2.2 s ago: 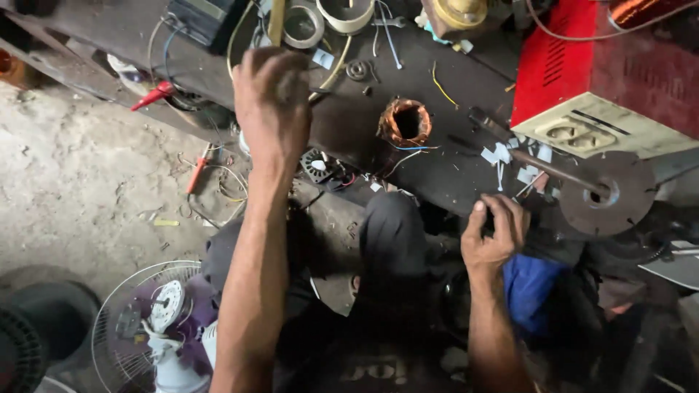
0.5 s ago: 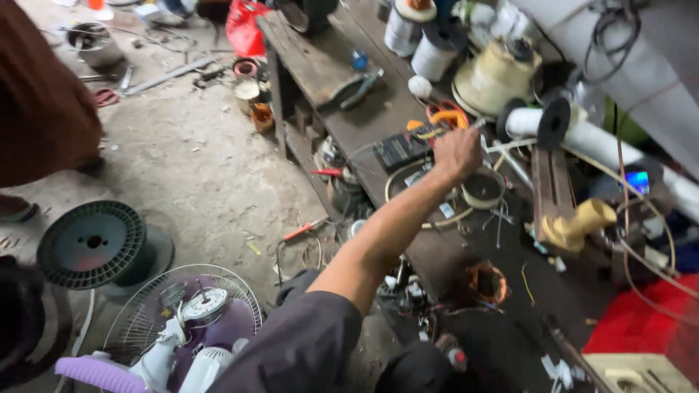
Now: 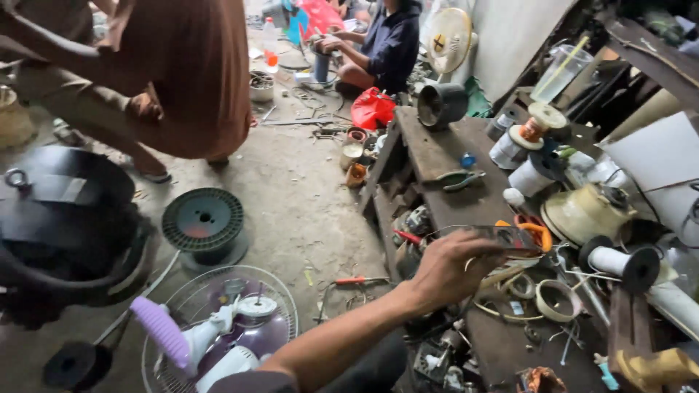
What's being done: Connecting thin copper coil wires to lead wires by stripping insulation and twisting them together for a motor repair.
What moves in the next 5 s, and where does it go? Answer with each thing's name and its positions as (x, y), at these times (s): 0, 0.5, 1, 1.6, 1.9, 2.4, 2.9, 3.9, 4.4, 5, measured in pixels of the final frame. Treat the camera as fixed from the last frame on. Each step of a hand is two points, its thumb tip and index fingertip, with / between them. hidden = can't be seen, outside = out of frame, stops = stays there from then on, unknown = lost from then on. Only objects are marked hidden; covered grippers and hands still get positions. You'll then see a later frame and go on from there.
yellow lead wire with stripped copper end: (470, 263) (426, 349) outside outside outside outside outside hidden hidden hidden
left hand: (498, 258)/(502, 254) outside outside outside outside (516, 392)/(539, 375) (549, 380)/(546, 381) (538, 382)/(540, 381) (539, 389)/(541, 377) (539, 378)/(538, 376)

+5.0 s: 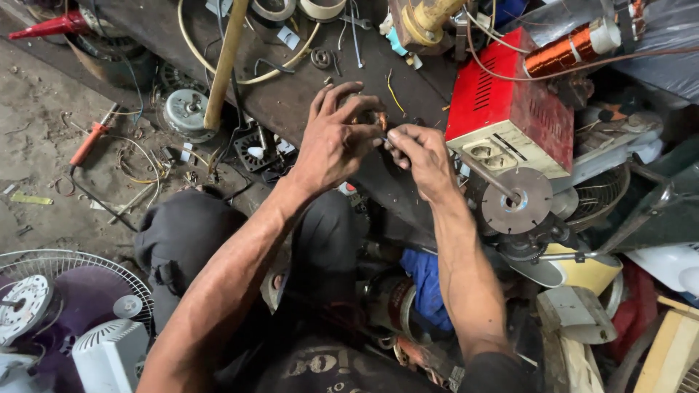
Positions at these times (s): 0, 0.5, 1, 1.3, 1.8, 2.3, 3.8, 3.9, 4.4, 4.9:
right hand: (393, 132)/(386, 144) (390, 140)/(391, 133) (395, 144)/(393, 137) (391, 141)/(393, 137) (388, 144)/(400, 131) (386, 150)/(393, 136) (394, 139)/(391, 141) (391, 142)/(397, 134) stops

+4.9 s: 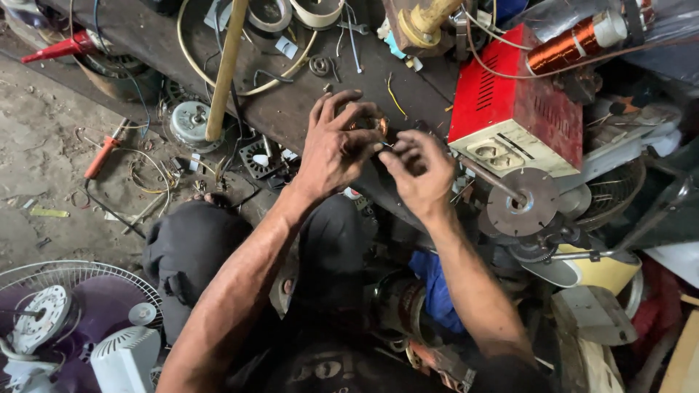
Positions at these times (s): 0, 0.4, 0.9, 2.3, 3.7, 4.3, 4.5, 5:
red-handled scissors: hidden hidden hidden hidden (402, 200) (434, 135) (434, 135) (430, 152)
left hand: (385, 145)/(379, 144) (384, 145)/(380, 143) (385, 143)/(379, 141) (389, 146)/(385, 140) (388, 143)/(385, 145) (375, 152)/(377, 127) (348, 179)/(358, 152) (359, 161)/(365, 160)
right hand: (388, 147)/(396, 140) (390, 148)/(389, 151) (395, 143)/(390, 149) (410, 272)/(417, 256) (387, 200)/(388, 218) (393, 139)/(412, 141) (395, 135)/(413, 140) (392, 157)/(406, 172)

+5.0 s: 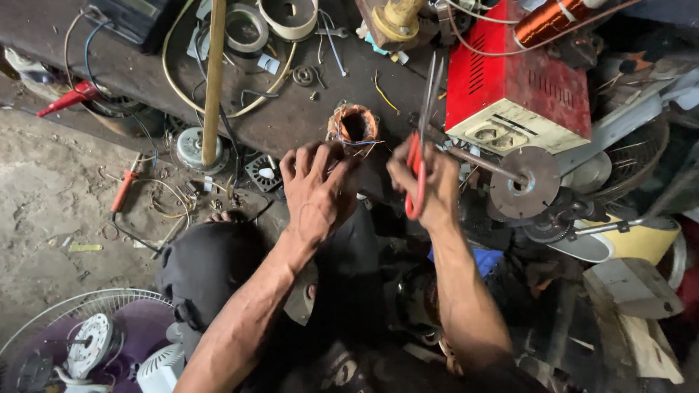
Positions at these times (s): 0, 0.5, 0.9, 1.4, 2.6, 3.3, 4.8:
yellow lead wire with stripped copper end: hidden hidden hidden hidden (263, 153) (250, 155) (328, 166)
red-handled scissors: (421, 147) (387, 213) (381, 195) (380, 192) hidden hidden hidden
left hand: (349, 168)/(355, 165) (344, 174)/(352, 163) (342, 176)/(351, 163) (343, 176)/(352, 163) (260, 149)/(264, 153) (240, 116)/(245, 122) (335, 184)/(341, 164)
right hand: (384, 158)/(400, 171) (397, 215)/(371, 237) (390, 192)/(362, 223) (393, 190)/(369, 224) (377, 297)/(378, 282) (374, 136)/(374, 136) (365, 172)/(367, 170)

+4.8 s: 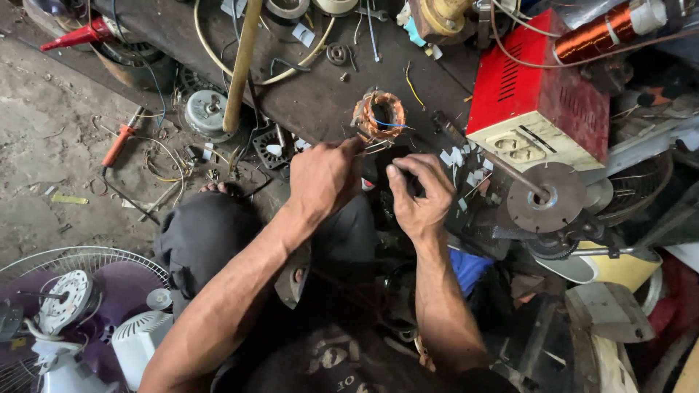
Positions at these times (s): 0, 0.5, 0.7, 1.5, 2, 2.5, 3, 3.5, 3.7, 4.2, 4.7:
yellow lead wire with stripped copper end: (349, 151) (310, 155) (308, 156) (332, 145) (326, 136) (339, 149) (335, 137) (340, 122) (336, 122) (303, 112) (322, 125)
left hand: (354, 171)/(363, 151) (354, 162)/(365, 146) (361, 165)/(368, 148) (334, 126)/(330, 106) (332, 152)/(328, 146) (327, 166)/(333, 148) (334, 156)/(334, 144) (355, 139)/(350, 135) (350, 137)/(345, 135) (323, 117)/(326, 124) (342, 141)/(345, 143)
right hand: (392, 163)/(394, 161) (389, 156)/(392, 144) (387, 153)/(385, 148) (397, 132)/(397, 132) (395, 124)/(396, 126) (388, 120)/(390, 123) (397, 120)/(402, 117) (387, 166)/(389, 164) (381, 166)/(383, 166) (335, 156)/(337, 158) (371, 165)/(376, 163)

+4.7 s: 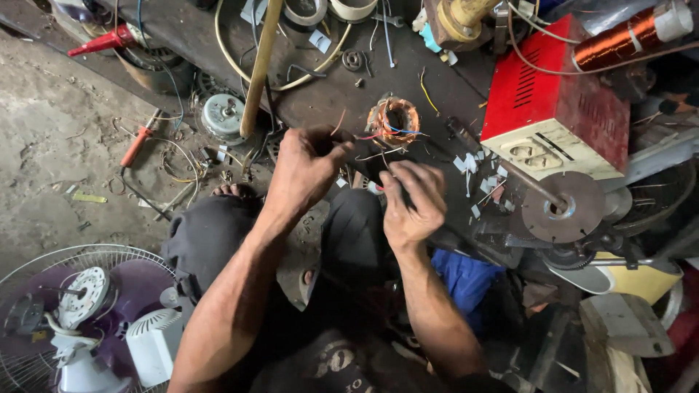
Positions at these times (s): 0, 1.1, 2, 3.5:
yellow lead wire with stripped copper end: (335, 129) (367, 144) (370, 150) (362, 147)
left hand: (355, 145)/(358, 147) (399, 144)/(391, 159) (390, 156)/(390, 164) (388, 148)/(380, 172)
right hand: (384, 169)/(389, 167) (417, 154)/(421, 150) (403, 164)/(402, 154) (391, 162)/(389, 156)

